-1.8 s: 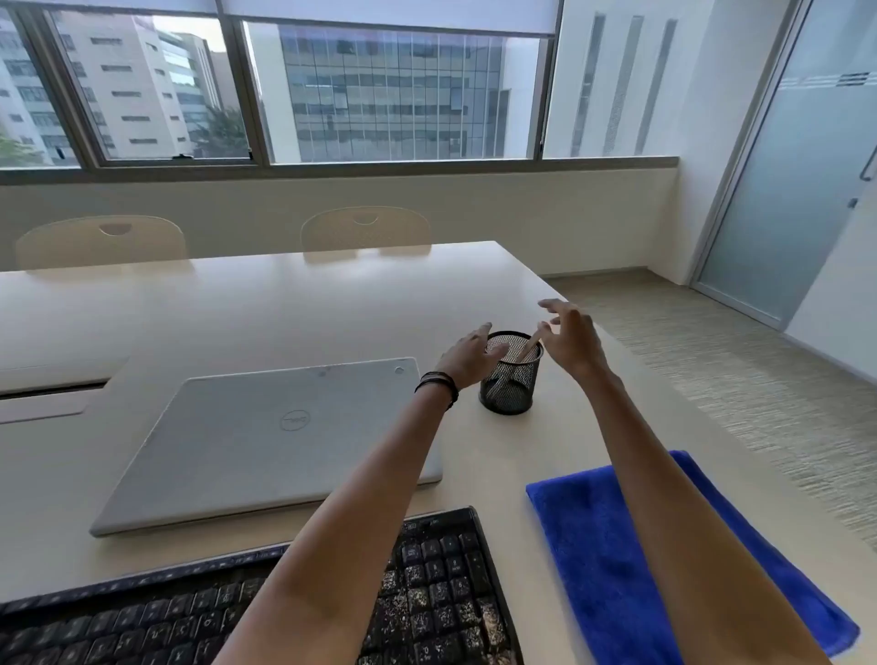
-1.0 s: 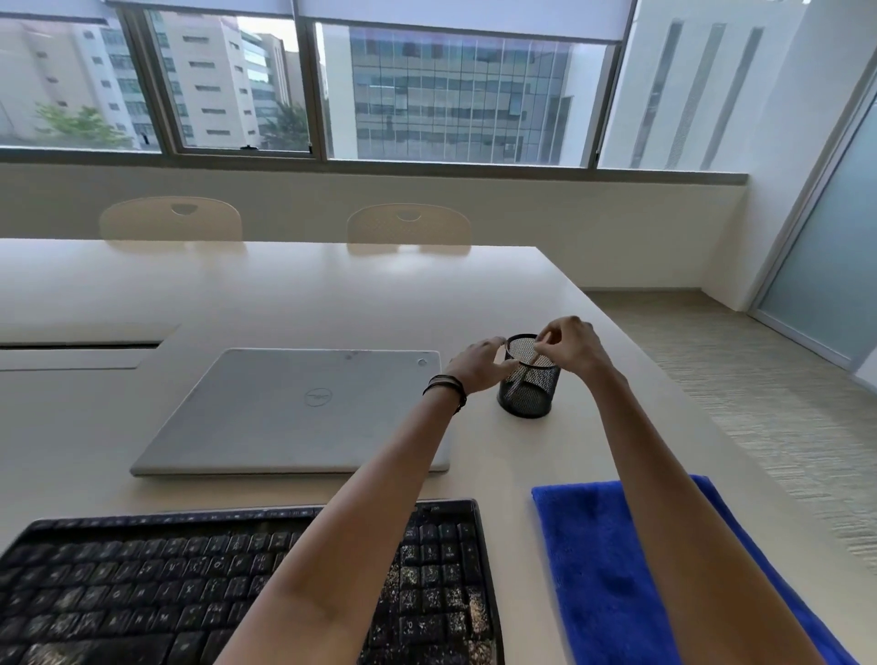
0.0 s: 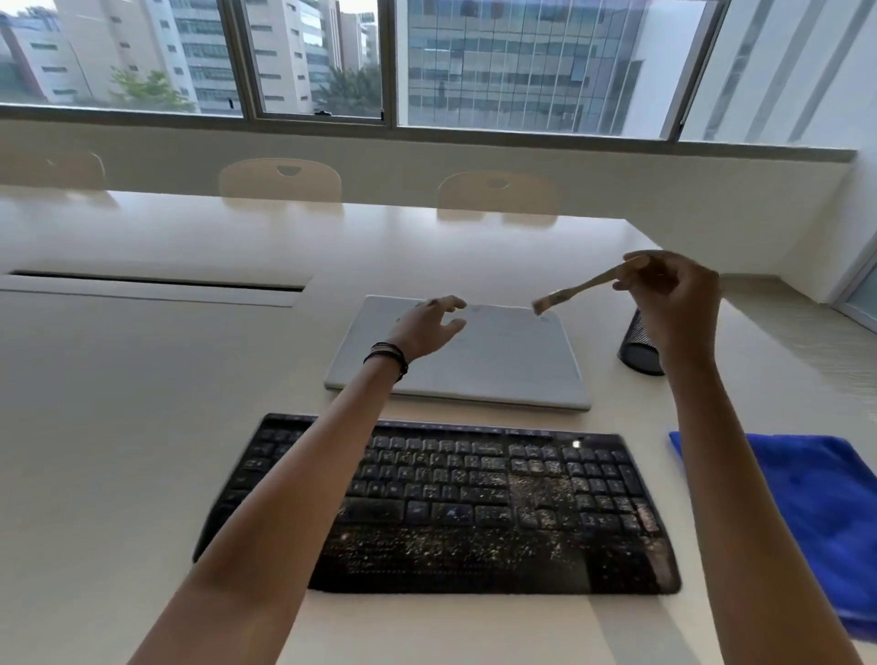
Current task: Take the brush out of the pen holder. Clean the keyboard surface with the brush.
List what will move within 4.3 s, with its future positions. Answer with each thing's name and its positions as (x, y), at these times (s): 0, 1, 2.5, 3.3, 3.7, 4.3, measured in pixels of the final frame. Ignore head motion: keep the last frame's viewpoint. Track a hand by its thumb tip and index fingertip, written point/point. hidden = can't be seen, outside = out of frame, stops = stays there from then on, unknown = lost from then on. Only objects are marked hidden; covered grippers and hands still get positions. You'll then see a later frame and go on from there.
small wooden-handled brush: (586, 285) (314, 362) (295, 373) (313, 361) (322, 372) (338, 362)
left hand: (461, 321)/(461, 305) (271, 384)/(283, 373) (276, 398)/(291, 392) stops
right hand: (624, 267)/(622, 258) (337, 334)/(337, 332) (308, 341)/(304, 338) (327, 332)/(320, 332) (335, 338)/(327, 339) (348, 334)/(340, 334)

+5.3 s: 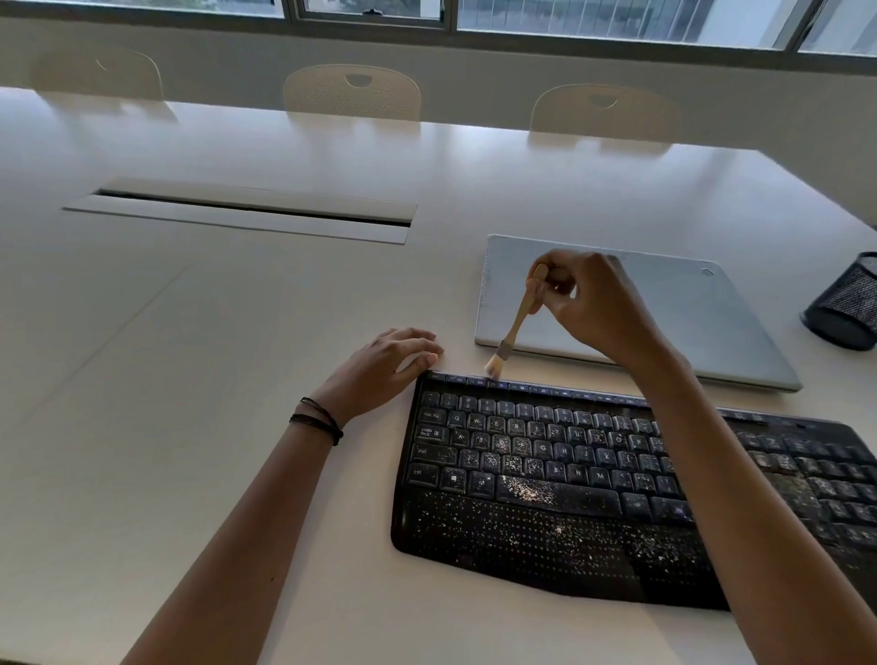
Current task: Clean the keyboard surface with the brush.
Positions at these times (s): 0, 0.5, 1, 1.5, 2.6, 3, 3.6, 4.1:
small wooden-handled brush: (518, 322) (530, 331) (522, 332) (521, 325) (547, 329) (551, 330) (565, 341) (588, 345)
right hand: (531, 288)/(524, 288) (538, 290)/(535, 293) (528, 292)/(525, 294) (533, 284)/(528, 286) (555, 286)/(552, 291) (560, 286)/(556, 294) (580, 301)/(573, 298) (601, 311)/(594, 297)

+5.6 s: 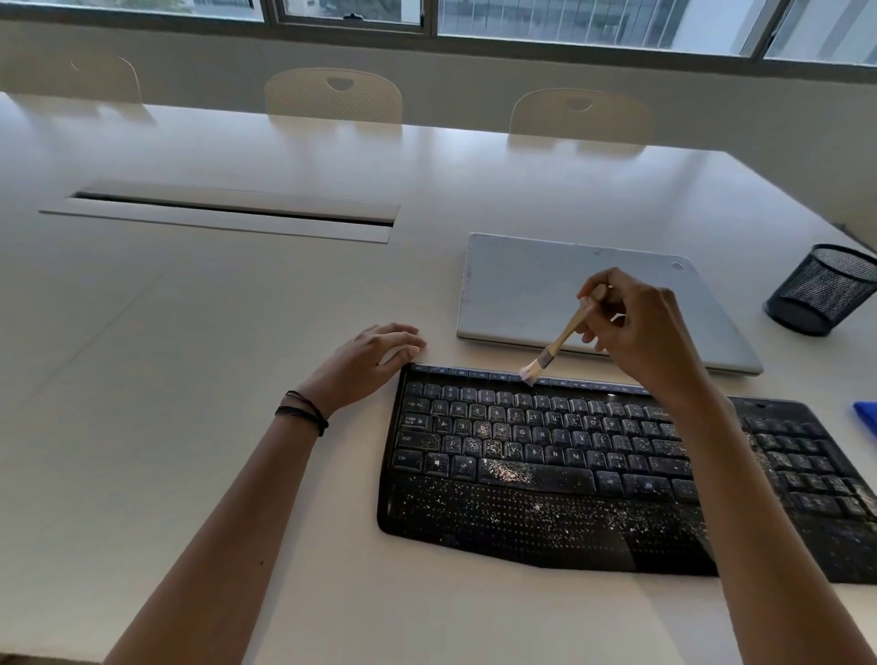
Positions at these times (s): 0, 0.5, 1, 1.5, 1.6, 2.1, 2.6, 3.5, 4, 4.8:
small wooden-handled brush: (566, 333) (576, 330) (591, 334) (589, 332) (586, 332) (582, 336) (577, 324) (600, 334) (635, 335) (620, 332)
right hand: (577, 303)/(575, 296) (591, 298)/(588, 293) (605, 299)/(600, 293) (600, 304)/(593, 297) (597, 301)/(590, 294) (586, 307)/(580, 320) (587, 297)/(576, 310) (603, 302)/(597, 320) (635, 301)/(635, 317) (623, 298)/(617, 320)

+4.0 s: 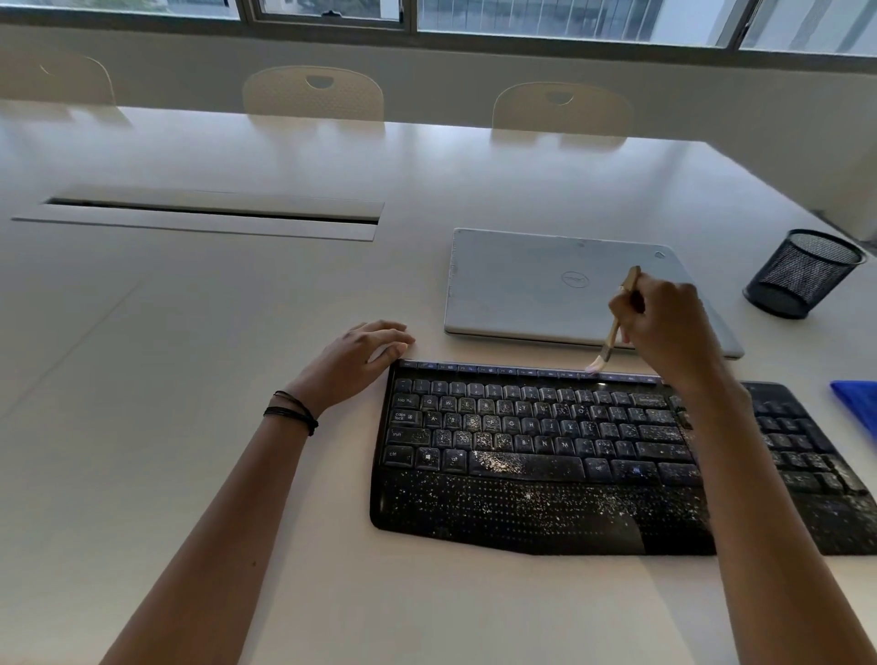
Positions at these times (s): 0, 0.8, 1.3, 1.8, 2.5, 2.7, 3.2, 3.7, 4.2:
small wooden-handled brush: (617, 322) (602, 320) (608, 323) (609, 315) (622, 326) (618, 315) (619, 317) (634, 317) (637, 320)
right hand: (615, 289)/(617, 304) (604, 286)/(599, 308) (611, 284)/(605, 306) (613, 281)/(610, 302) (620, 282)/(618, 305) (619, 281)/(615, 297) (621, 282)/(615, 298) (636, 278)/(633, 300) (637, 281)/(636, 302)

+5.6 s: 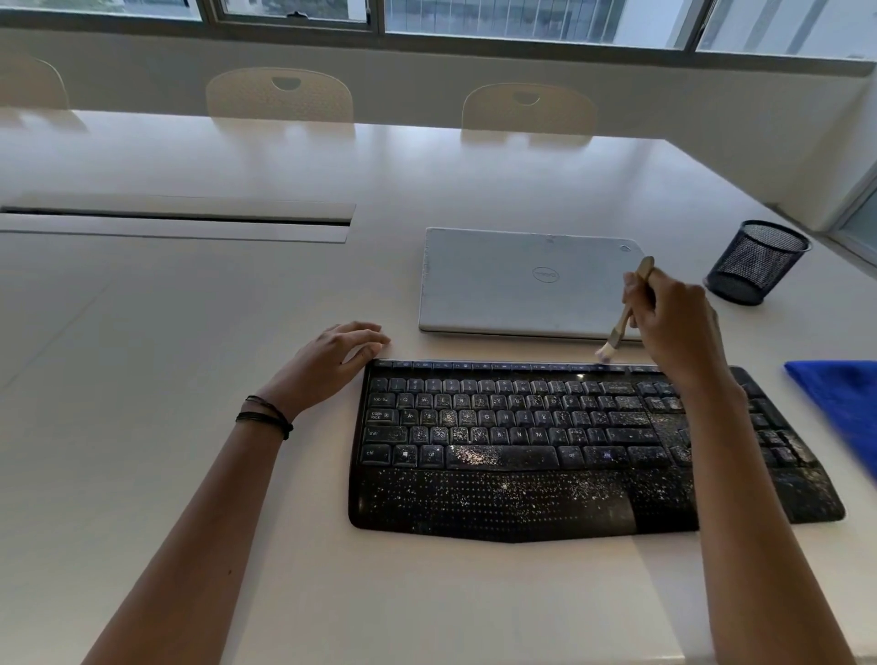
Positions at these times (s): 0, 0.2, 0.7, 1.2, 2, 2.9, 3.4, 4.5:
small wooden-handled brush: (628, 311) (631, 315) (633, 317) (651, 314) (654, 316) (680, 316) (689, 327) (729, 335)
left hand: (374, 347)/(385, 343) (376, 348)/(385, 344) (372, 347)/(385, 343) (372, 348)/(385, 344) (372, 349)/(386, 345) (388, 344)/(396, 342) (390, 345)/(398, 346) (400, 339)/(409, 334)
right hand: (626, 274)/(625, 293) (631, 270)/(628, 297) (635, 280)/(635, 300) (655, 275)/(652, 292) (658, 276)/(656, 300) (690, 277)/(684, 303) (698, 283)/(694, 310) (747, 301)/(730, 323)

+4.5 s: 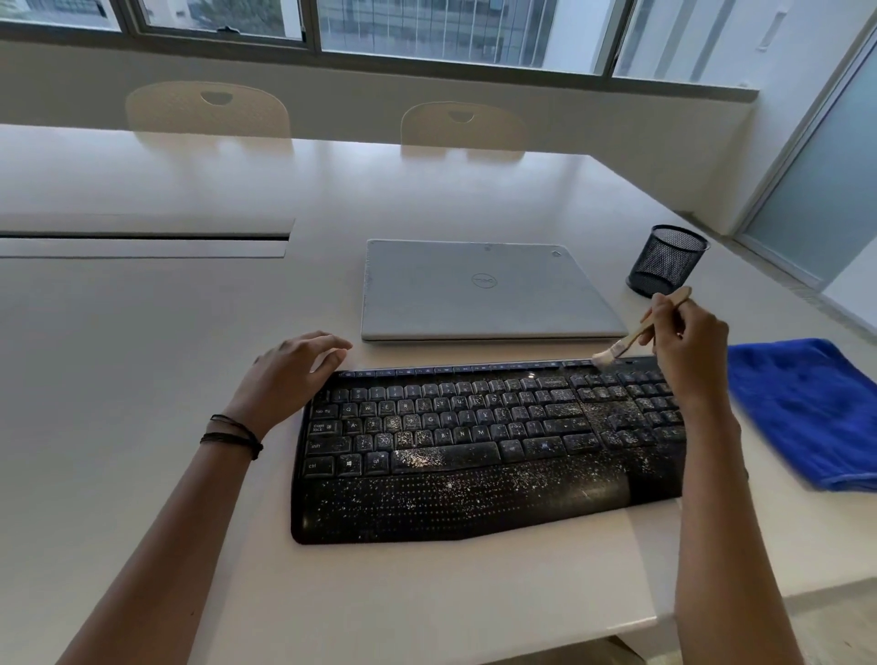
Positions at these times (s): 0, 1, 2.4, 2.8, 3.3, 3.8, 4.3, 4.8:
small wooden-handled brush: (644, 326) (633, 318) (657, 323) (667, 324) (685, 326) (694, 326) (551, 306) (372, 342)
left hand: (342, 350)/(352, 345) (336, 342)/(344, 337) (348, 346)/(353, 344) (347, 346)/(353, 344) (347, 347)/(352, 343) (346, 345)/(352, 344) (315, 337)/(324, 334) (315, 354)/(321, 345)
right hand: (655, 294)/(645, 315) (641, 295)/(629, 315) (668, 296)/(656, 316) (678, 297)/(665, 318) (698, 297)/(684, 321) (709, 298)/(699, 318) (570, 284)/(554, 290) (381, 323)/(376, 330)

